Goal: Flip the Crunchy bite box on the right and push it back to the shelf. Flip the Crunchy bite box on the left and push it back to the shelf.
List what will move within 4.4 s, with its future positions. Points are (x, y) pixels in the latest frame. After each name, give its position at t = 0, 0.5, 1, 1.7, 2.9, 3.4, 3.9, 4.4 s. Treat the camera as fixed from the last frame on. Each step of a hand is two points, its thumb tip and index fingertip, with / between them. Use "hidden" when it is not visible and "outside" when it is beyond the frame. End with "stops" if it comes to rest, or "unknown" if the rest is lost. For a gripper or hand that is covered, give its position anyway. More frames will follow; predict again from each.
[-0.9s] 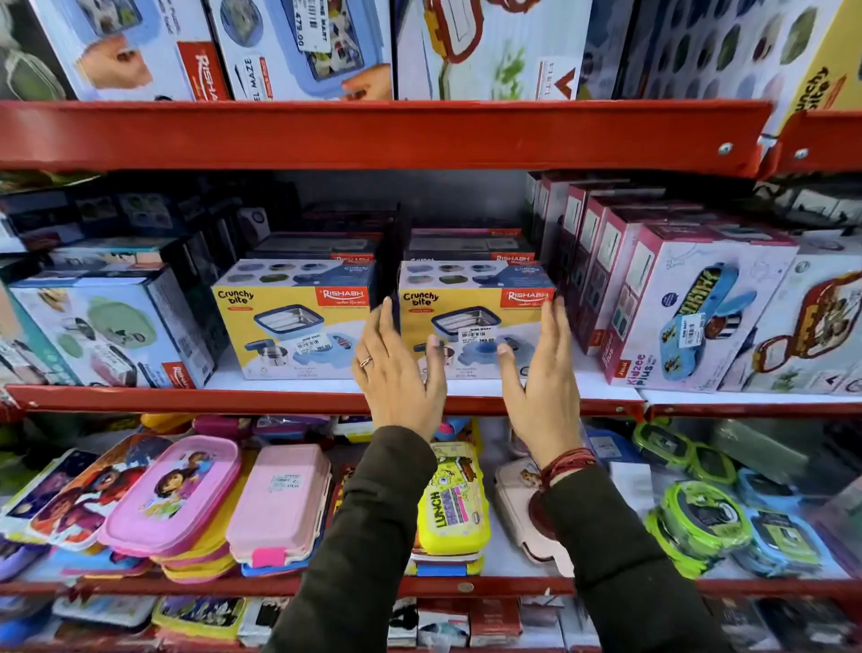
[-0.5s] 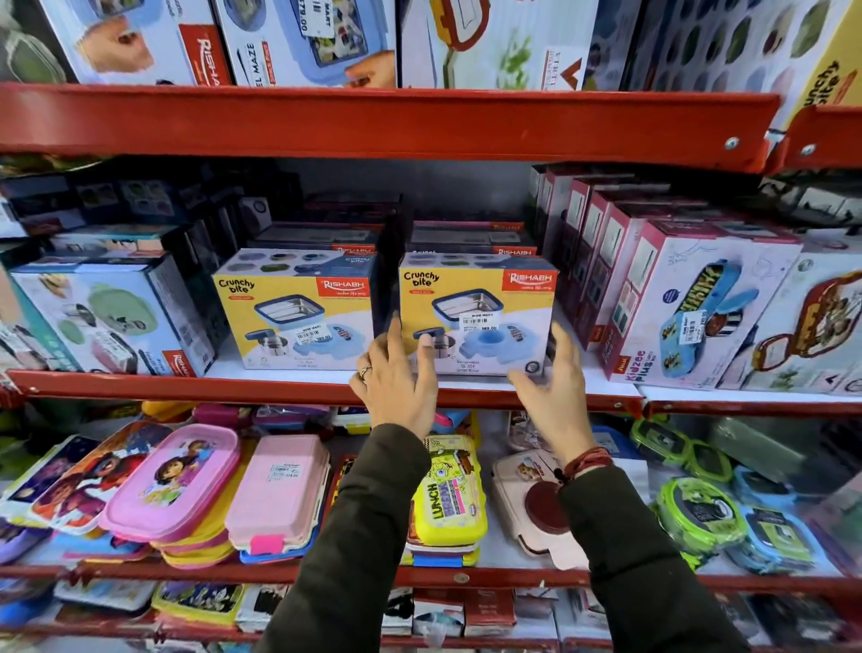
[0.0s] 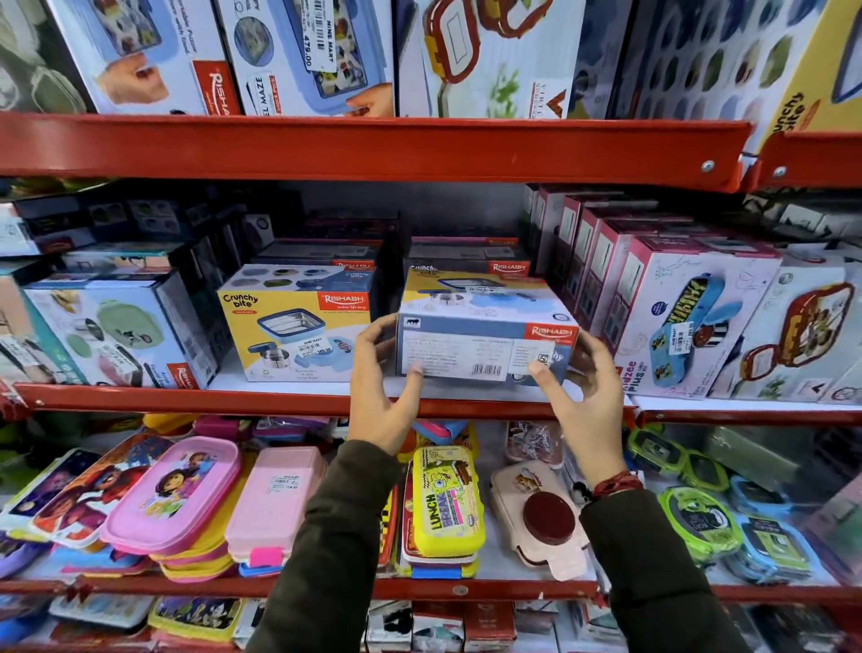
Crunchy bite box: (485, 327) (475, 324) (468, 322) stops
Crunchy bite box: (299, 324) (299, 324) (299, 324) (299, 324) (278, 332) (296, 325) (274, 330) (267, 340)
left hand: (417, 365)/(398, 322) (413, 345)/(388, 293) (416, 336)/(390, 297) (278, 342)/(228, 324) (229, 345)/(203, 286) (242, 328)/(216, 293) (177, 316)/(218, 303) (199, 344)/(194, 314)
right hand: (530, 366)/(565, 331) (524, 353)/(550, 312) (513, 342)/(534, 317) (380, 361)/(390, 340) (331, 341)/(349, 296) (342, 335)/(369, 306) (346, 331)/(354, 311) (338, 351)/(354, 322)

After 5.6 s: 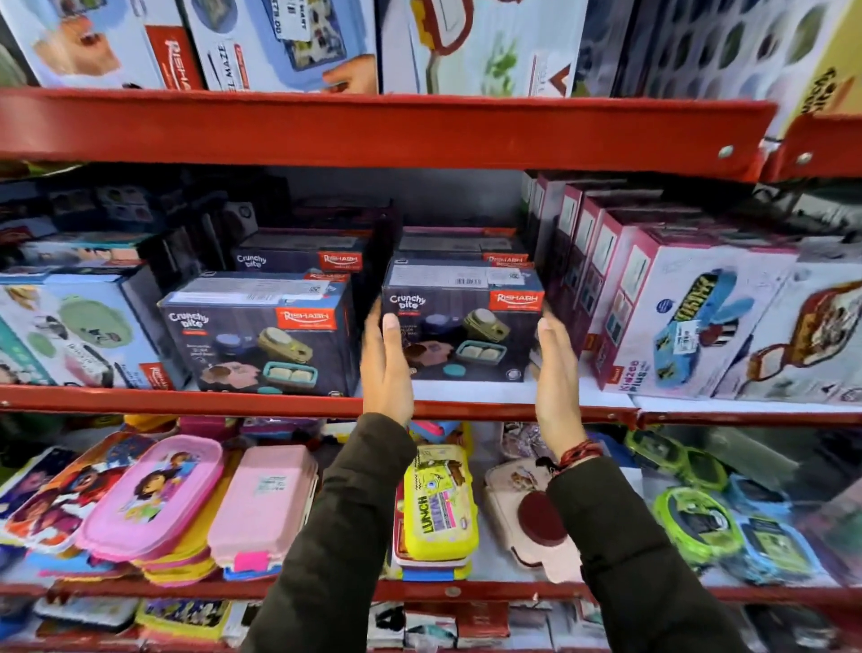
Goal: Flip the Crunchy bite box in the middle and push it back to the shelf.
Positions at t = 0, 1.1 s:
Crunchy bite box: (461, 326) (468, 343)
left hand: (385, 318)/(379, 299) (409, 355)/(375, 321)
right hand: (541, 319)/(533, 302) (555, 346)/(545, 325)

